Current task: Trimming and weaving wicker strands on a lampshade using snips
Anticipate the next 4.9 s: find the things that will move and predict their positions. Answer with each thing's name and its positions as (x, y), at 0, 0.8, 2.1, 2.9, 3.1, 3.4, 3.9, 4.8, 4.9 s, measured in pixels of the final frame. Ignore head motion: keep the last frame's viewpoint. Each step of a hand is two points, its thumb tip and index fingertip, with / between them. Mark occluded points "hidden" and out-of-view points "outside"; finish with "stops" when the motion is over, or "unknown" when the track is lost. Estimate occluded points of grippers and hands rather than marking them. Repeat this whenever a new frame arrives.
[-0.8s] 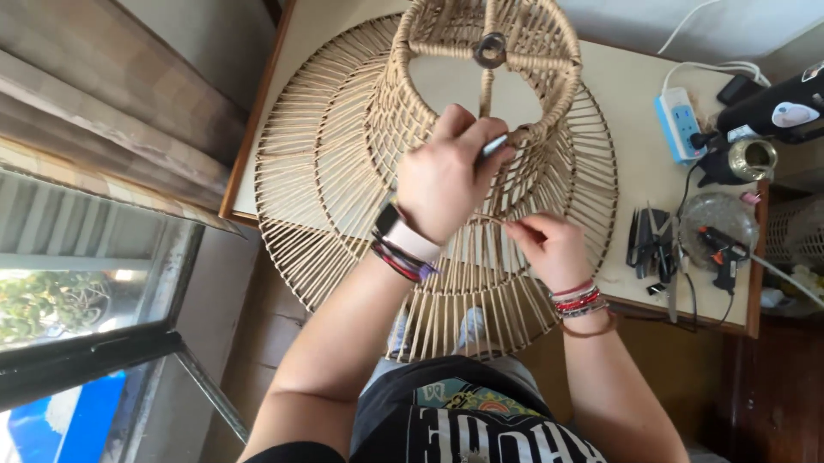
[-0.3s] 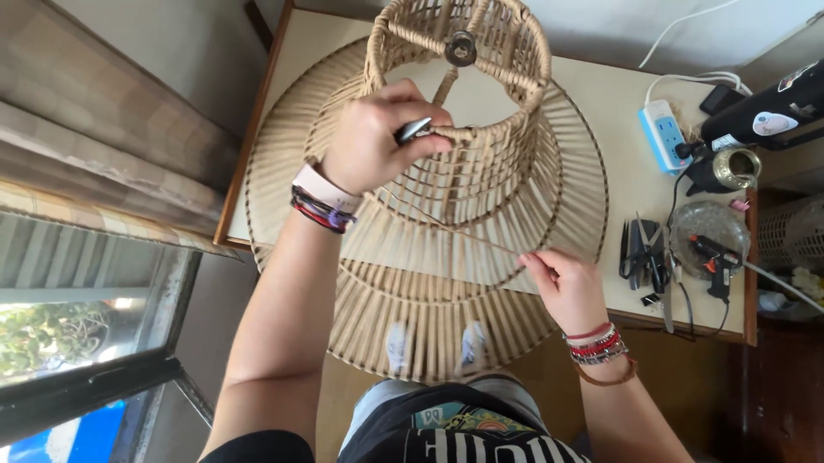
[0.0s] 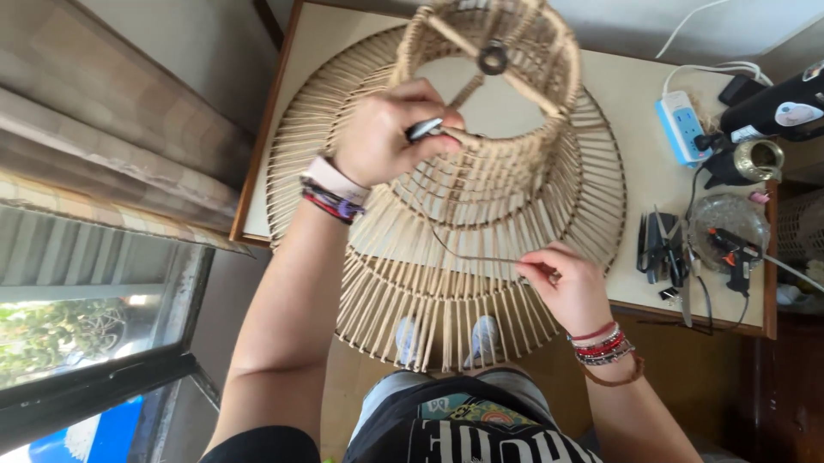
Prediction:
yellow and black pliers: (417, 131) (441, 307) (464, 274) (460, 257) (515, 291) (505, 276) (490, 256) (530, 251) (525, 247)
thin wicker strand: (453, 253) hidden (399, 215) (407, 208) (431, 220) (379, 216) (388, 229) (395, 208) (395, 207)
left hand: (461, 152)/(463, 122) (454, 306)/(458, 290) (385, 223)/(386, 220) (388, 214)/(390, 203) (423, 236)/(421, 222) (453, 226)/(445, 228) (454, 219)/(446, 224) (478, 231)/(473, 232) (476, 230)/(472, 233)
right hand: (520, 265)/(524, 263) (462, 299)/(464, 296) (467, 318)/(445, 305) (470, 293)/(456, 278) (524, 322)/(529, 290) (509, 314)/(502, 295) (503, 292)/(486, 280) (558, 283)/(528, 279) (557, 277)/(526, 276)

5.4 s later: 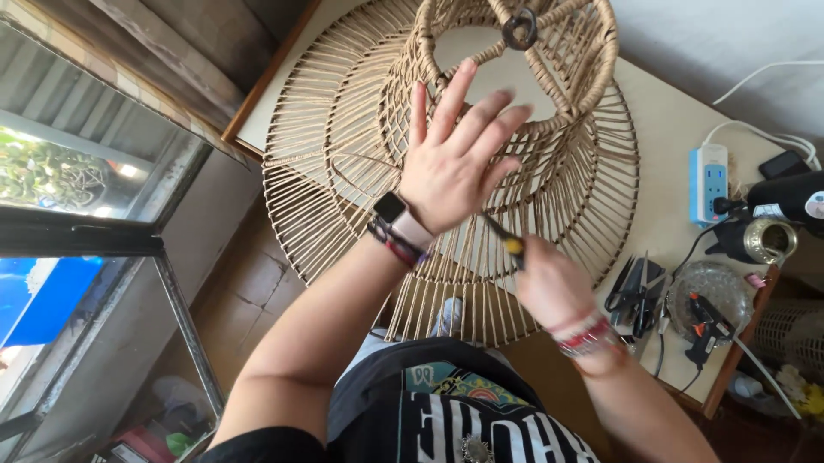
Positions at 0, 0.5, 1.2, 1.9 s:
yellow and black pliers: (511, 243) (533, 262) (512, 243) (570, 256)
thin wicker strand: (369, 158) (387, 167) (391, 165) (386, 157)
left hand: (524, 172)/(527, 108) (486, 225)/(481, 222) (473, 214)/(466, 219) (548, 130)/(510, 121)
right hand: (529, 267)/(529, 245) (538, 291)/(526, 276) (531, 276)/(503, 261) (570, 280)/(569, 270)

